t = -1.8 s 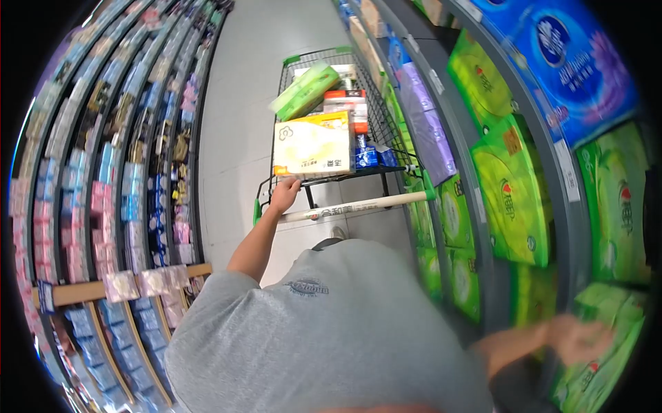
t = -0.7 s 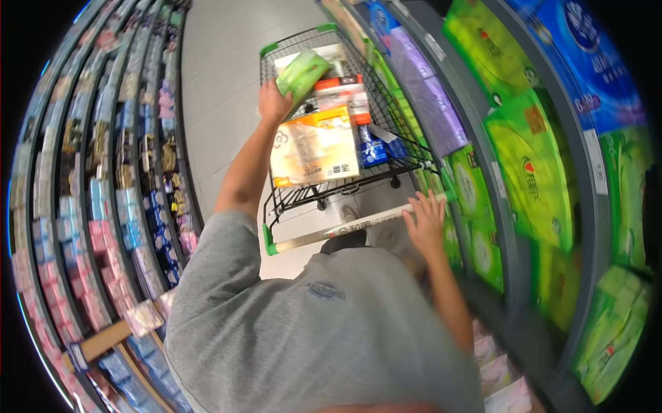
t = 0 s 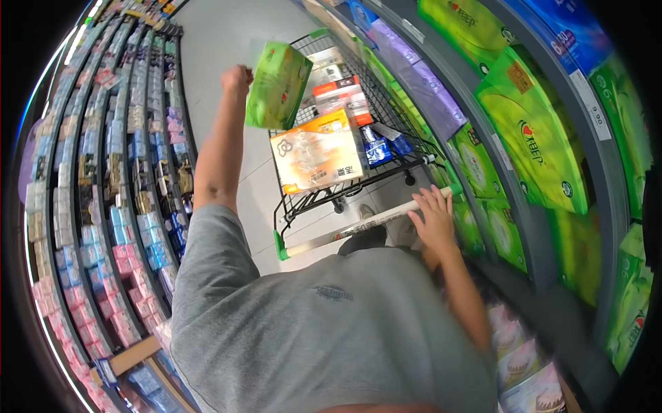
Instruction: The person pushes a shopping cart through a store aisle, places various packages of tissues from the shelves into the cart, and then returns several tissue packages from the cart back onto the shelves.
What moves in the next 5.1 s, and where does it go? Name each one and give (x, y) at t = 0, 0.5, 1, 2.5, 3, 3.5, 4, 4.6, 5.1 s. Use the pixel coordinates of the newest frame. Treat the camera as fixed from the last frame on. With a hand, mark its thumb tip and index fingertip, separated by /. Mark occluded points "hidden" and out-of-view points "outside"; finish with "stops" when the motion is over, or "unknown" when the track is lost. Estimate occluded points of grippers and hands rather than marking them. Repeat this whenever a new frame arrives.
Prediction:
black wire shopping cart with green corners: (346, 139) (341, 153) (370, 163) (395, 170) (398, 175) (394, 182) (384, 166) (373, 148) (342, 154)
green tissue multipack: (277, 86) (277, 79) (592, 158) hidden hidden hidden hidden (643, 187) (643, 187)
left hand: (245, 63)/(248, 66) (176, 18)/(190, 8) unknown
right hand: (413, 213)/(417, 196) (422, 219)/(420, 201) (426, 227)/(425, 208) (427, 248)/(424, 228) (427, 246)/(423, 229) (427, 241)/(423, 227) unknown

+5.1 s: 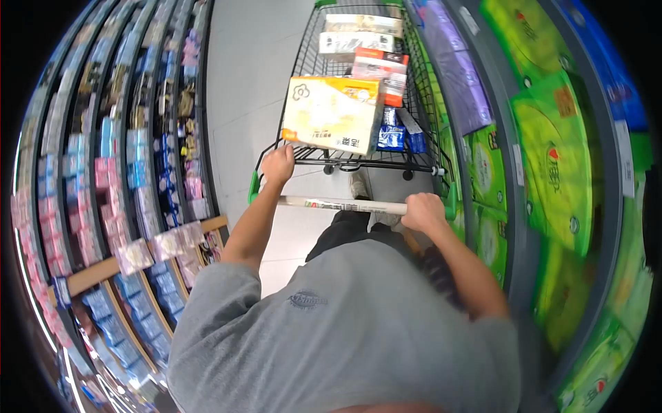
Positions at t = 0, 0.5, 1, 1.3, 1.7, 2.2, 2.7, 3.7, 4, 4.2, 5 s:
black wire shopping cart with green corners: (357, 108) (324, 87) (302, 82) (302, 67) (297, 42) (293, 5) outside outside outside outside outside
cream and orange tissue multipack: (331, 114) (331, 114) (331, 114) (331, 114) (331, 114) (331, 114) (331, 114) (331, 114) (323, 37) (323, 31) (315, 13)
left hand: (289, 146)/(288, 153) (282, 140)/(284, 142) (282, 135)/(283, 140) (281, 130)/(282, 132) (277, 113)/(278, 116) (275, 85)/(275, 88) (271, 58)/(271, 64) (261, 39)/(261, 45) (267, 31)/(267, 36) (269, 23)/(269, 28) outside
right hand: (411, 215)/(412, 212) (410, 192)/(410, 188) (405, 181)/(411, 172) (405, 169)/(410, 163) (401, 138)/(403, 133) (394, 87)/(396, 84) unknown

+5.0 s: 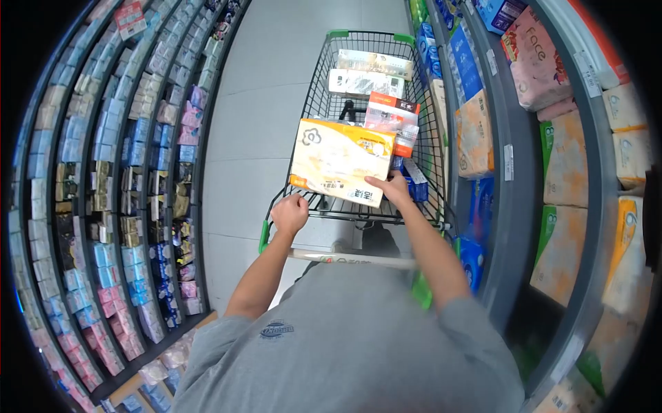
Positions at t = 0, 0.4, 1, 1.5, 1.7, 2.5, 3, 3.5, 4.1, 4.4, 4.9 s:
black wire shopping cart with green corners: (364, 139) (374, 116) (357, 124) (338, 172) (333, 169) (357, 237) (357, 237) (366, 136) stops
cream and orange tissue multipack: (341, 161) (343, 142) (347, 125) (405, 111) (420, 103) (344, 97) (362, 159) hidden hidden hidden hidden
left hand: (300, 199)/(299, 203) (306, 173)/(305, 177) (306, 176)/(305, 178) (311, 176)/(311, 176) (316, 176)/(315, 170) (300, 144)/(312, 112) (325, 174)/(328, 141) (325, 174)/(319, 177) (320, 174)/(317, 177) stops
right hand: (368, 179)/(388, 174) (372, 153)/(390, 150) (369, 136)/(394, 130) (452, 167)/(445, 147) (472, 173)/(466, 148) (420, 231)/(527, 163) (402, 272)/(483, 233) unknown

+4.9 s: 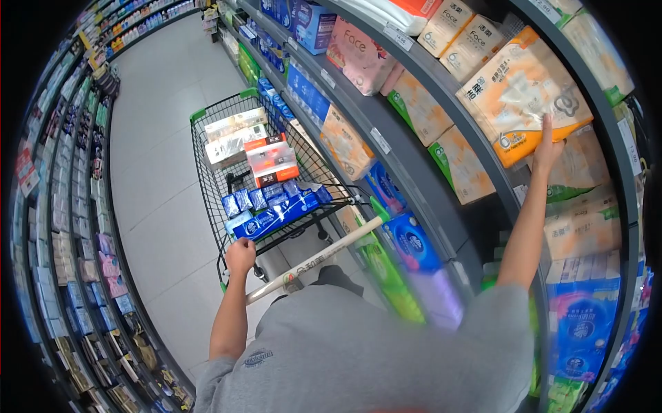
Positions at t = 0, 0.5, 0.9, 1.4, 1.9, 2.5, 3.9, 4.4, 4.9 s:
black wire shopping cart with green corners: (269, 181) (270, 182) (257, 189) (252, 195) (260, 189) (278, 177) (266, 174) (270, 171) (271, 170)
cream and orange tissue multipack: (524, 97) (525, 96) (508, 95) stops
left hand: (249, 242)/(248, 244) (250, 242)/(248, 244) (249, 242)/(248, 245) (248, 242)/(247, 244) (239, 243)/(240, 243) (235, 247)/(236, 248) (234, 242)/(234, 239) stops
right hand: (544, 117)/(552, 121) (545, 117)/(549, 122) (521, 147)/(521, 146) (348, 213)/(358, 203) (352, 216)/(356, 210) (349, 224)/(355, 218) (348, 220)/(354, 216) stops

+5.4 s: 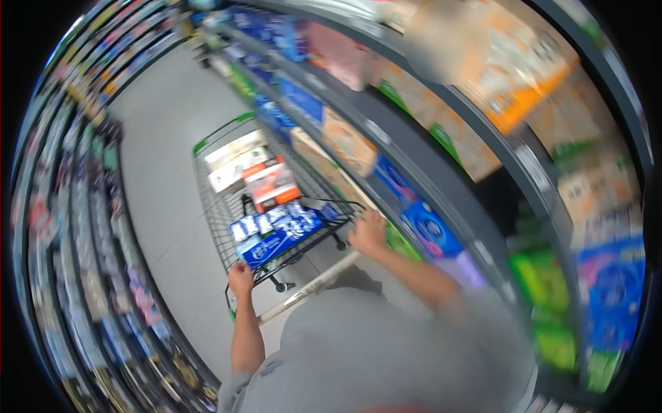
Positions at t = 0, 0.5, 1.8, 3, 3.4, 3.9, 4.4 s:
black wire shopping cart with green corners: (267, 201) (272, 204) (254, 197) (206, 162) (193, 152) (190, 140) (172, 114)
red-orange and white tissue pack: (268, 172) (268, 172) (268, 172) (268, 172) (268, 172) (268, 172) (202, 121)
left hand: (246, 266)/(247, 268) (248, 268)/(248, 269) (244, 259)/(244, 258) (201, 226)/(202, 226) (183, 216)/(185, 217) (180, 206)/(182, 208) (187, 122)/(188, 118)
right hand: (355, 230)/(360, 224) (355, 230)/(361, 221) (350, 212)/(354, 208) (291, 169)/(295, 164) (268, 156)/(273, 152) (253, 144)/(258, 140) (247, 130)/(250, 128)

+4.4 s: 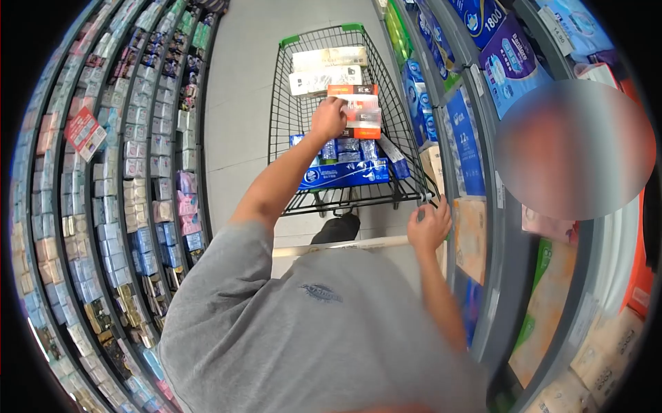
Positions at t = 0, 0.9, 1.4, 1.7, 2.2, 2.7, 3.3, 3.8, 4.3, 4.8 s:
black wire shopping cart with green corners: (339, 132) (338, 90) (345, 100) stops
red-orange and white tissue pack: (353, 98) (355, 87) (342, 78) (352, 88) (373, 100) (385, 100) (374, 113) (489, 76) (589, 171) (636, 178)
left hand: (341, 113)/(345, 106) (364, 95)/(360, 86) (344, 83)/(343, 79) (361, 97)/(364, 93) (381, 163)/(393, 157) (393, 187)/(400, 182) (393, 114)/(411, 115) (481, 39)/(510, 50) (630, 202)/(640, 186) unknown
right hand: (419, 210)/(424, 210) (422, 183)/(425, 182) (420, 182)/(425, 182) (415, 177)/(424, 162) (393, 161)/(395, 145) (398, 142)/(409, 148) (397, 175)/(415, 185) (590, 319)/(579, 317) (593, 388)/(607, 365) unknown

